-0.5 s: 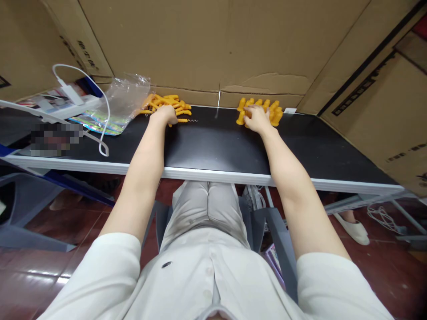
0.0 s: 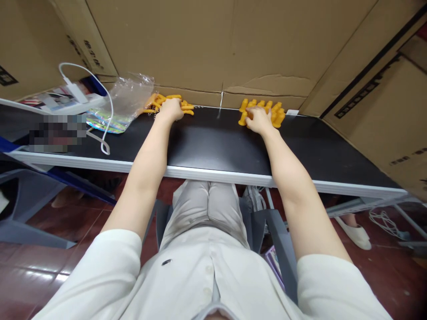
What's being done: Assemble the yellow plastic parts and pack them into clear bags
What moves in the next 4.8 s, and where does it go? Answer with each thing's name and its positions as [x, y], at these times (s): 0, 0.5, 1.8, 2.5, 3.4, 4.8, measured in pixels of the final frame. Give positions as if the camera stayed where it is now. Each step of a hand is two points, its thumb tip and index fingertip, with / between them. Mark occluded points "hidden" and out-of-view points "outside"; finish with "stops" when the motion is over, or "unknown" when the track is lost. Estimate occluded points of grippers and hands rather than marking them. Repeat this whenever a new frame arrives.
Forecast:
yellow T-handle corkscrew: [185, 108] [204, 103] [207, 107] stops
yellow plastic corkscrew sleeve: [243, 118] [239, 119] [235, 108] [227, 106] stops
left hand: [189, 110]/[182, 108] [204, 108]/[203, 102] [203, 109]/[206, 105] [205, 112]/[208, 102] [203, 111]/[205, 102] [209, 111]/[208, 101]
right hand: [245, 116]/[243, 111] [236, 117]/[238, 105] [237, 112]/[231, 105] [224, 112]/[223, 99] [223, 102]/[230, 102] [224, 105]/[228, 97]

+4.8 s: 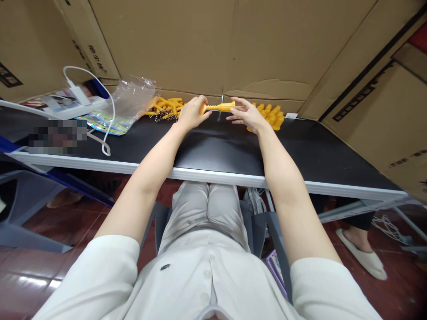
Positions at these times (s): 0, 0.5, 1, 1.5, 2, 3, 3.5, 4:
yellow T-handle corkscrew: [208, 108] [209, 108] [210, 107] [209, 108] [209, 108] [228, 115] [232, 113] [232, 111]
yellow plastic corkscrew sleeve: [227, 107] [228, 109] [229, 109] [227, 108] [227, 108] [228, 124] [233, 120] hidden
right hand: [225, 108]/[228, 100] [225, 97]/[229, 109] [233, 88]/[227, 108] [227, 101]/[228, 105] [228, 91]/[229, 109] [227, 126]/[223, 119] [230, 123]/[227, 119] [228, 121]/[230, 115]

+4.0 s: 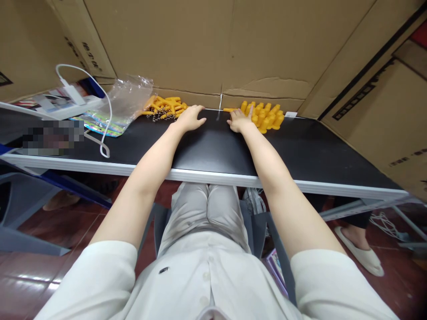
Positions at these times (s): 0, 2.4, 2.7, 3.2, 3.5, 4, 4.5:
yellow T-handle corkscrew: hidden [186, 98] [188, 96] [201, 109] [202, 112] stops
yellow plastic corkscrew sleeve: hidden [237, 122] [234, 123] [233, 115] [231, 114] [228, 113] [224, 111]
left hand: [203, 120]/[205, 110] [193, 99]/[191, 97] [198, 98]/[195, 95] [199, 113]/[199, 108] [199, 115]/[200, 110] [201, 115]/[203, 109] [201, 115]/[203, 107]
right hand: [228, 120]/[229, 114] [238, 116]/[236, 113] [233, 121]/[235, 117] [234, 122]/[231, 114] [231, 117]/[229, 113] [223, 118]/[222, 111] [223, 117]/[222, 105]

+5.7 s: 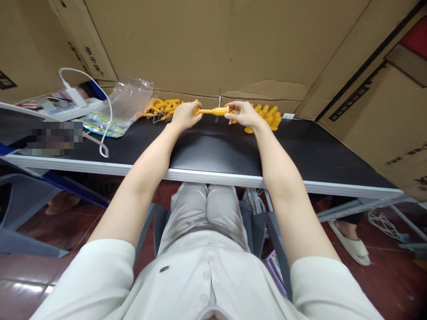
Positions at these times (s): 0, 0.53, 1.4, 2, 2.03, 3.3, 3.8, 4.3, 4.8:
yellow T-handle corkscrew: [203, 111] [203, 111] [205, 111] [206, 110] [206, 110] [205, 110] [205, 110] [215, 104] [225, 107]
yellow plastic corkscrew sleeve: [221, 111] [221, 112] [223, 112] [223, 110] [223, 110] [222, 110] [222, 110] [232, 104] [231, 111]
left hand: [199, 115]/[202, 109] [200, 114]/[201, 110] [205, 116]/[205, 107] [205, 116]/[205, 106] [205, 116]/[205, 106] [205, 116]/[205, 106] [204, 116]/[205, 106] [203, 115]/[202, 92] [202, 119]/[204, 106]
right hand: [220, 117]/[224, 108] [218, 115]/[224, 111] [227, 92]/[224, 115] [222, 95]/[226, 113] [222, 94]/[225, 113] [220, 96]/[226, 111] [223, 95]/[225, 110] [235, 91]/[231, 102] [227, 113]/[228, 105]

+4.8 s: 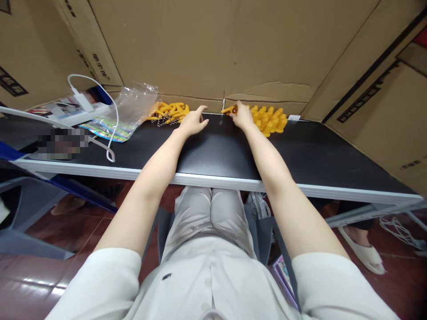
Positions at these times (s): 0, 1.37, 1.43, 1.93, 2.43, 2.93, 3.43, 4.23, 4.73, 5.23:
yellow T-handle corkscrew: hidden hidden hidden [174, 113] [189, 96] [200, 97] [211, 109] [208, 115] stops
yellow plastic corkscrew sleeve: hidden hidden hidden [231, 130] [229, 124] [222, 122] [224, 121] [226, 119] stops
left hand: [206, 122]/[208, 109] [186, 117]/[188, 109] [183, 116]/[183, 107] [195, 114]/[184, 116] [199, 86]/[201, 91] [200, 92]/[205, 86] [212, 100]/[217, 105] [209, 122]/[210, 110] [208, 125]/[211, 117] [206, 122]/[209, 111]

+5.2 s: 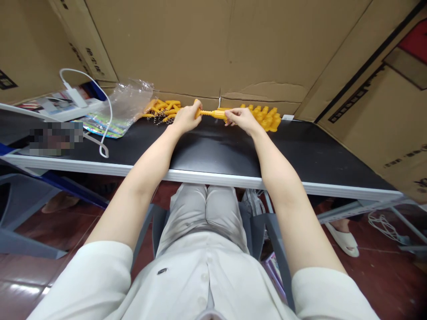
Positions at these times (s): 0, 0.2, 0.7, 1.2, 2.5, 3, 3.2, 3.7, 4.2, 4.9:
yellow T-handle corkscrew: [203, 112] [203, 110] [206, 113] [205, 114] [205, 115] [205, 114] [204, 113] [223, 96] [222, 108] [221, 110]
yellow plastic corkscrew sleeve: [220, 115] [222, 113] [224, 114] [222, 114] [223, 114] [223, 113] [224, 112] [235, 99] [221, 117] [221, 119]
left hand: [201, 119]/[204, 108] [202, 118]/[206, 106] [205, 121]/[209, 109] [206, 121]/[205, 109] [204, 121]/[203, 111] [206, 121]/[204, 110] [207, 119]/[205, 103] [200, 122]/[201, 123] stops
right hand: [216, 111]/[223, 117] [222, 98]/[226, 119] [227, 95]/[221, 118] [220, 108]/[223, 112] [220, 101]/[226, 115] [221, 100]/[224, 113] [223, 98]/[224, 110] [226, 99]/[230, 96] [220, 121]/[219, 114] [224, 118]/[229, 108]

